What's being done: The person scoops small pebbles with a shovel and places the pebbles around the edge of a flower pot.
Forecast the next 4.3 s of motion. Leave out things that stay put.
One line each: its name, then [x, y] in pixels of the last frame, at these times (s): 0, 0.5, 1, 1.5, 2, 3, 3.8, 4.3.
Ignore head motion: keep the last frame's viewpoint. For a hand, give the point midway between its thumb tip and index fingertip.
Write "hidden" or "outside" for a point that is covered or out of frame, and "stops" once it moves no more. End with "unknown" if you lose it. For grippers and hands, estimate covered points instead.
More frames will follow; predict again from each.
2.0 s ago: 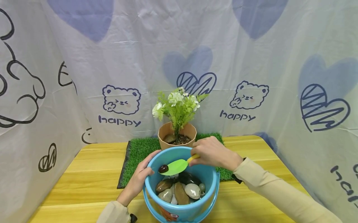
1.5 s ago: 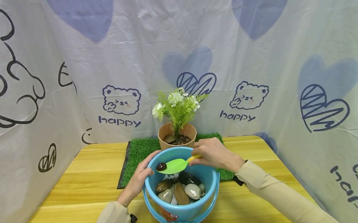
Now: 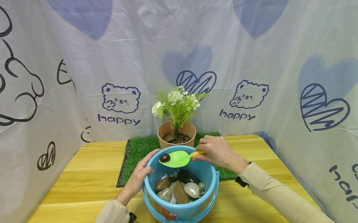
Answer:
green shovel with yellow handle: [183, 158] [185, 156] [187, 152] [187, 143] [186, 136] stops
small dark red pebble: [165, 158] [168, 155] [169, 150] [170, 141] [170, 134] [167, 136] hidden hidden
right hand: [194, 156] [196, 154] [198, 150] [199, 141] [195, 136] [189, 136] [190, 135] [193, 135]

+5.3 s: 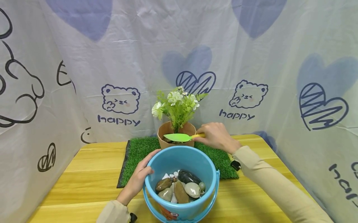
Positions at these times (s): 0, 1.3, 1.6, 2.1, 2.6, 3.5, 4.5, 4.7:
green shovel with yellow handle: [184, 138] [183, 145] [183, 151] [183, 163] [185, 171] [181, 175] [177, 172] [178, 172]
right hand: [194, 138] [195, 143] [194, 148] [193, 156] [195, 163] [189, 164] [186, 164] [186, 164]

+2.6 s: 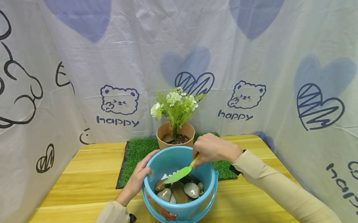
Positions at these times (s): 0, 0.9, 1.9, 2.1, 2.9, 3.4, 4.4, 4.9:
green shovel with yellow handle: [184, 172] [180, 175] [176, 172] [177, 172] [177, 170] [176, 165] stops
oval brown pebble: [162, 185] [164, 182] [162, 178] [163, 178] [161, 178] [159, 171] stops
right hand: [194, 163] [188, 165] [185, 164] [185, 164] [186, 164] [185, 158] stops

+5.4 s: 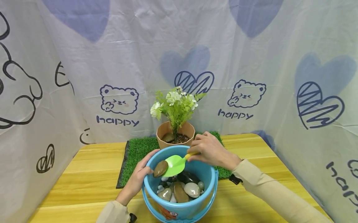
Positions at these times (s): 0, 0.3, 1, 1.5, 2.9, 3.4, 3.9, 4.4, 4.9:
green shovel with yellow handle: [178, 163] [179, 163] [183, 153] [188, 139] [182, 137] [181, 136] [182, 136] [183, 135] [183, 138]
oval brown pebble: [161, 168] [161, 169] [165, 156] [171, 141] [168, 139] hidden hidden hidden hidden
right hand: [185, 155] [186, 156] [191, 147] [196, 136] [188, 135] [188, 134] [189, 135] [192, 134] [192, 137]

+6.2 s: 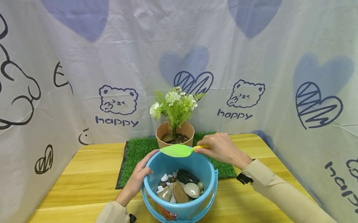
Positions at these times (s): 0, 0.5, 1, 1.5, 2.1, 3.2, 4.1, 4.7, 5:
green shovel with yellow handle: [185, 151] [183, 165] [188, 179] [188, 186] [179, 182] [175, 176] [179, 166] [183, 160] [187, 157]
rounded triangular gray-beige pebble: [165, 194] [165, 194] [165, 194] [165, 194] [161, 185] [161, 183] [162, 167] [166, 160] [170, 156]
right hand: [194, 149] [193, 159] [195, 168] [195, 175] [188, 173] [182, 169] [188, 161] [192, 156] [196, 153]

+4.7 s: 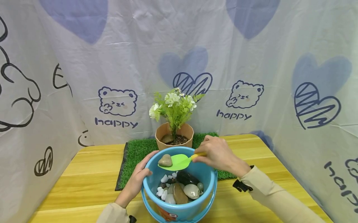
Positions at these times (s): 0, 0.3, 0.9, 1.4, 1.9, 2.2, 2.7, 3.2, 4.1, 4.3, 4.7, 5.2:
green shovel with yellow handle: [182, 161] [186, 158] [191, 152] [192, 144] [192, 140] [191, 139] [193, 135] [194, 134] [195, 135] [194, 136] [194, 137] [191, 140]
rounded triangular gray-beige pebble: [166, 161] [170, 157] [174, 150] [176, 141] [178, 137] [178, 136] [180, 132] [182, 130] [181, 139] [181, 139] hidden hidden
right hand: [191, 157] [195, 154] [199, 149] [199, 141] [199, 138] [197, 138] [198, 135] [199, 134] [202, 136] [203, 138] [201, 140] [199, 142]

